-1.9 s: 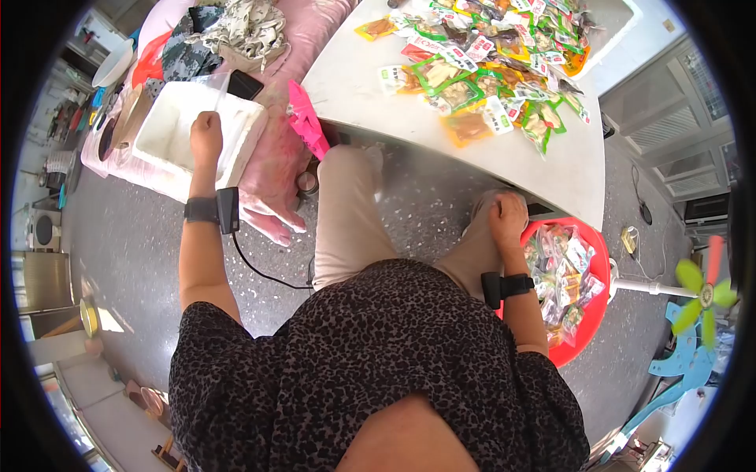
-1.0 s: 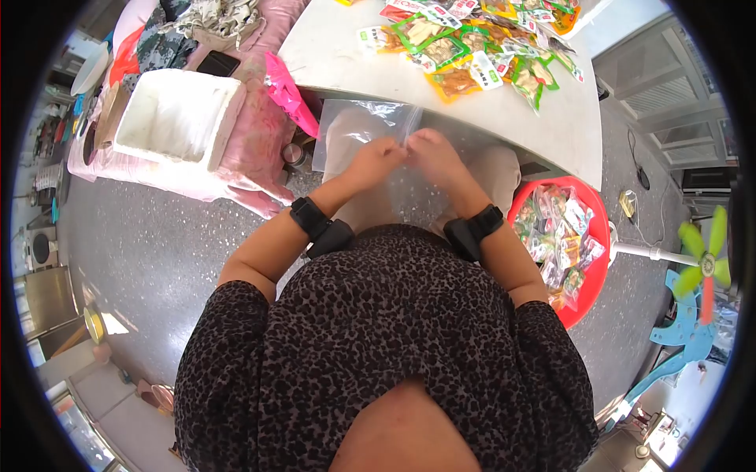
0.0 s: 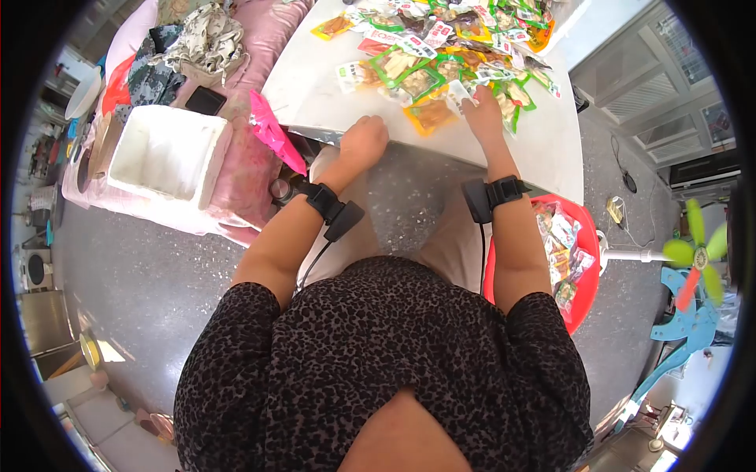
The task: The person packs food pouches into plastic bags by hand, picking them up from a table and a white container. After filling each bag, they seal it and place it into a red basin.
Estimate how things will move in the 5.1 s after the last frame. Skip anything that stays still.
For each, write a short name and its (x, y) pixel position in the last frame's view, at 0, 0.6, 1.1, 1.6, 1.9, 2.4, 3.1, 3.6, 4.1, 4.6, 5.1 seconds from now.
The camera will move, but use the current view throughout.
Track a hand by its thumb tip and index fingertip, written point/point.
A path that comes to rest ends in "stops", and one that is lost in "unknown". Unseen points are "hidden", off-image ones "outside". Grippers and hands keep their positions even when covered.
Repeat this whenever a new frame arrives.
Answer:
clear zip bag: (331, 135) (330, 134) (334, 132) (337, 124) (359, 117) (354, 112) (335, 107) (332, 107) (335, 108) (341, 111) (344, 110)
yellow food pouch: (438, 109) (430, 119) (440, 127) (432, 124) (403, 112) (365, 109) (340, 102) stops
yellow food pouch: (360, 76) (360, 76) (360, 76) (360, 76) (360, 76) (360, 76) (360, 76) (360, 76) (387, 24) (441, 105) (435, 118)
left hand: (382, 128)/(376, 131) (390, 126)/(383, 129) (391, 128)/(384, 130) (398, 126)/(390, 127) (406, 128)/(404, 128) (393, 128)/(388, 127) (376, 139)/(371, 139) (376, 143)/(372, 142) (380, 130)/(377, 133) (392, 123)/(386, 126) (394, 124)/(386, 127)
right hand: (464, 99)/(475, 92) (451, 113)/(449, 109) (466, 120)/(462, 110) (455, 120)/(450, 112) (426, 115)/(423, 109) (400, 111)/(394, 108) (364, 66)/(361, 51) (353, 75)/(350, 58) (410, 21)/(409, 15) (466, 110)/(467, 104) (461, 119)/(464, 118)

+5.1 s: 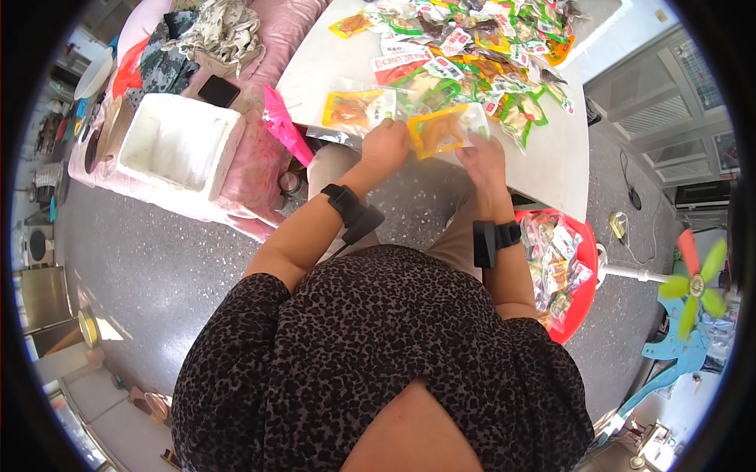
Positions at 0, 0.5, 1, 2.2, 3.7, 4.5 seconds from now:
yellow food pouch: (359, 110) (358, 108) (354, 109) (345, 103) stops
yellow food pouch: (448, 130) (436, 128) (399, 116) (360, 118) stops
yellow food pouch: hidden hidden hidden hidden (514, 123) (421, 149)
right hand: (472, 133)/(476, 131) (459, 134)/(460, 131) (421, 134)/(416, 130) (492, 118)/(491, 113) (537, 124)/(540, 121) (409, 117)/(412, 106)

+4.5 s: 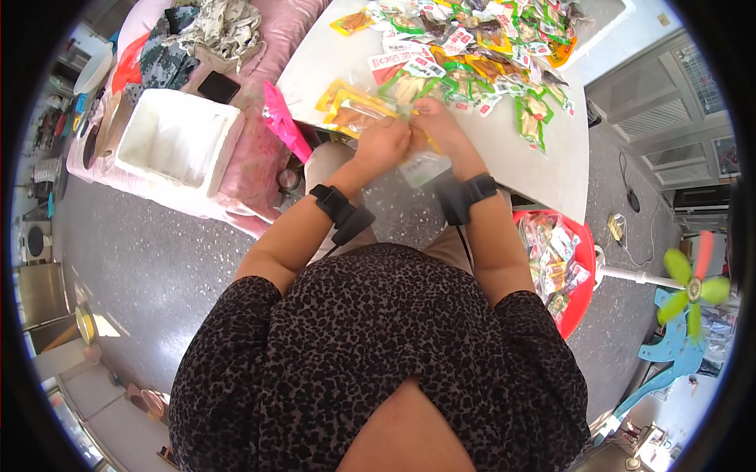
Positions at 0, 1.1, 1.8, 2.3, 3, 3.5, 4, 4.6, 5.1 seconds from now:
clear zip bag: (358, 111) (358, 108) (362, 108) (360, 108) (380, 110) (423, 149) (475, 229) (565, 282) (548, 281)
yellow food pouch: (346, 101) (343, 98) (347, 101) (347, 101) (382, 131) (418, 165) (481, 242) hidden hidden
yellow food pouch: (360, 116) (357, 112) (356, 117) (353, 117) (385, 142) (417, 168) (480, 243) hidden hidden
yellow food pouch: (422, 147) (413, 144) (382, 109) (370, 105) (396, 132) (423, 162) (483, 241) hidden hidden
left hand: (408, 134)/(402, 134) (404, 132)/(401, 126) (402, 143)/(397, 139) (397, 148)/(390, 146) (364, 137)/(368, 120) (420, 125)/(431, 127) (478, 205)/(483, 205) (395, 184)/(396, 185) (394, 185)/(395, 188)
right hand: (410, 116)/(413, 105) (424, 155)/(421, 145) (410, 129)/(410, 124) (428, 124)/(437, 112) (424, 89)/(425, 86) (486, 145)/(494, 121) (512, 234)/(511, 227) (575, 288)/(574, 287) (557, 294)/(557, 295)

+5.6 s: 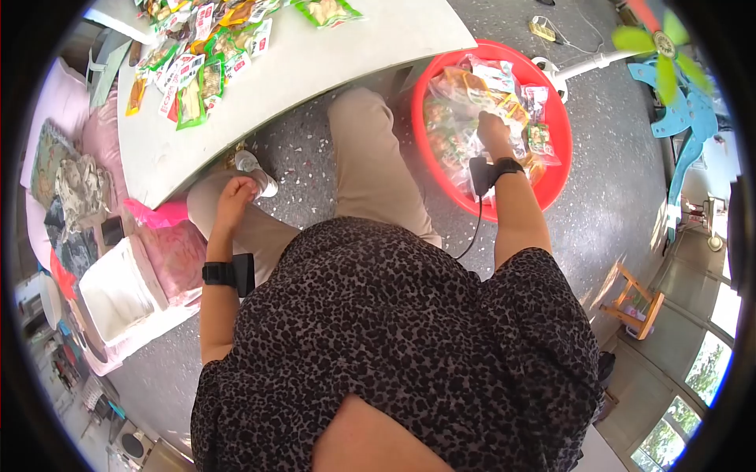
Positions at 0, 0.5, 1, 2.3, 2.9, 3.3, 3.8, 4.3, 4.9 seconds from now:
clear zip bag: (470, 94) (434, 99) stops
clear zip bag: hidden hidden hidden (157, 208) (188, 187) stops
left hand: (249, 183)/(254, 183) (243, 184)/(246, 184) (127, 254)/(126, 252) (167, 184)/(172, 185) (217, 170)/(212, 165) (221, 165)/(220, 164) (223, 167)/(220, 165) (222, 167)/(220, 168) (217, 169)/(222, 170)
right hand: (483, 123)/(484, 120) (419, 125)/(418, 119) (326, 121)/(322, 113) (244, 136)/(242, 127) (210, 156)/(212, 160) (211, 153)/(213, 155) (215, 150)/(216, 154) (218, 154)/(218, 156) (217, 156)/(219, 161)

